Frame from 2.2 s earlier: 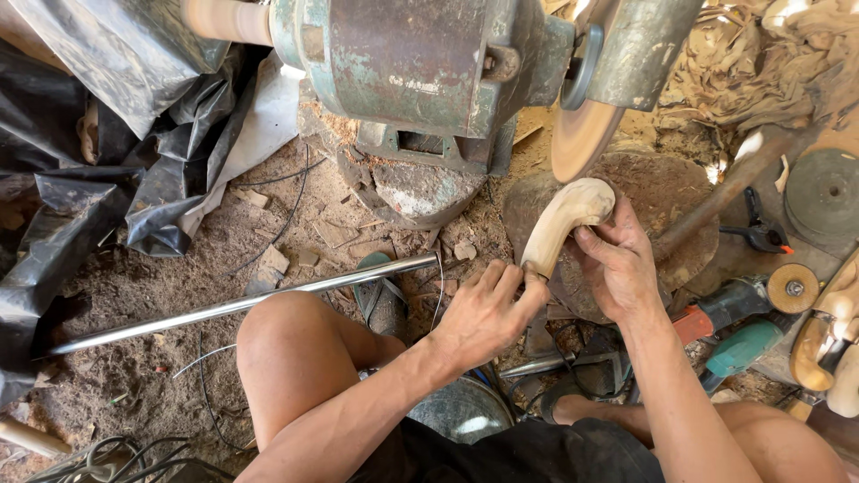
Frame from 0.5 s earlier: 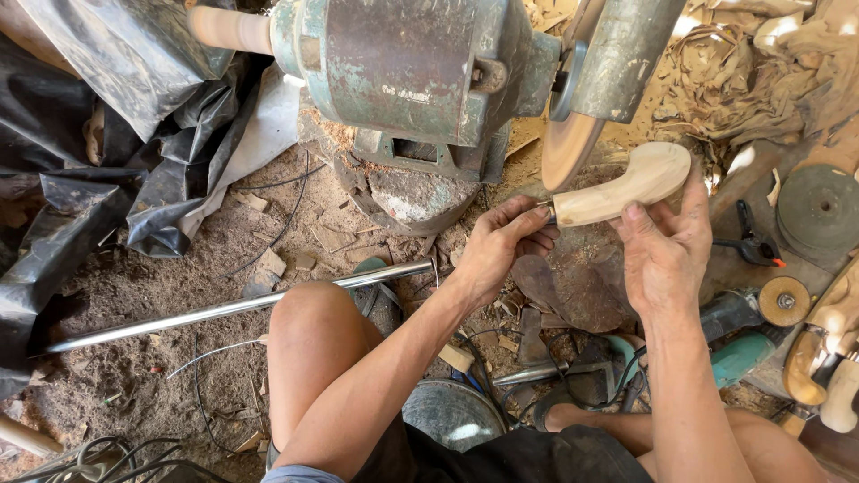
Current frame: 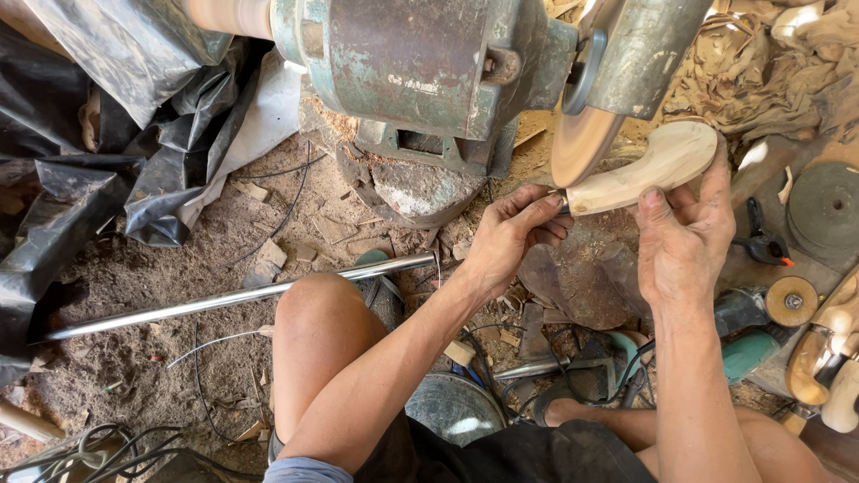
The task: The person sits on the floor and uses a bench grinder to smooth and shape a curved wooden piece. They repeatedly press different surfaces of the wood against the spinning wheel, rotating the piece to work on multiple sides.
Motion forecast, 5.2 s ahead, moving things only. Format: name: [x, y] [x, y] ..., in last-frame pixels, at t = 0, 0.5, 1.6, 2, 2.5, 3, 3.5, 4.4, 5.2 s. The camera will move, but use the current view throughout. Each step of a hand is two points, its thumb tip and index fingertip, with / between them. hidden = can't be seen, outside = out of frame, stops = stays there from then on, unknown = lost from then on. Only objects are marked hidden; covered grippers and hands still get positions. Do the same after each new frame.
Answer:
curved wooden handle: [642, 177] [637, 176] [545, 205] [557, 223] [615, 203] [632, 180] [623, 178] [551, 207] [629, 190]
left hand: [550, 201]/[562, 201] [547, 201]/[559, 203] [470, 208]/[483, 208] [482, 215]/[480, 190] [538, 225]/[540, 200] [549, 203]/[566, 207] [541, 200]/[556, 202] [479, 215]/[494, 212] [546, 208]/[552, 195]
right hand: [643, 192]/[708, 128] [636, 191]/[701, 129] [533, 219]/[605, 183] [551, 247]/[605, 197] [623, 213]/[658, 161] [631, 196]/[696, 141] [619, 195]/[693, 144] [533, 228]/[609, 182] [629, 207]/[688, 150]

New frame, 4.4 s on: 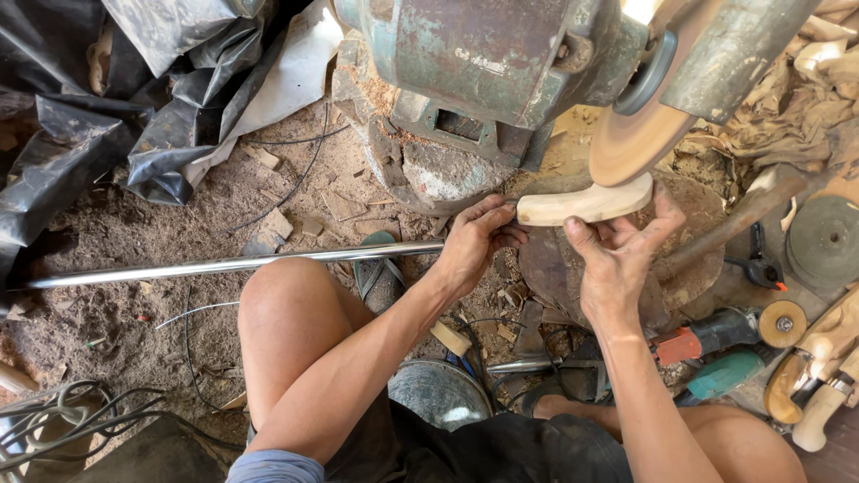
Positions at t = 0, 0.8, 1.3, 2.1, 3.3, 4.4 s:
curved wooden handle: [585, 205] [668, 196] [678, 186] [664, 187] [574, 208] [677, 184]
left hand: [508, 206]/[522, 206] [582, 206]/[585, 194] [589, 196]/[595, 193] [577, 196]/[582, 189] [500, 197]/[510, 197] [590, 210]/[598, 206]
right hand: [568, 223]/[649, 186] [671, 212]/[733, 162] [678, 200]/[747, 155] [662, 199]/[727, 164] [569, 221]/[631, 198] [668, 210]/[740, 149]

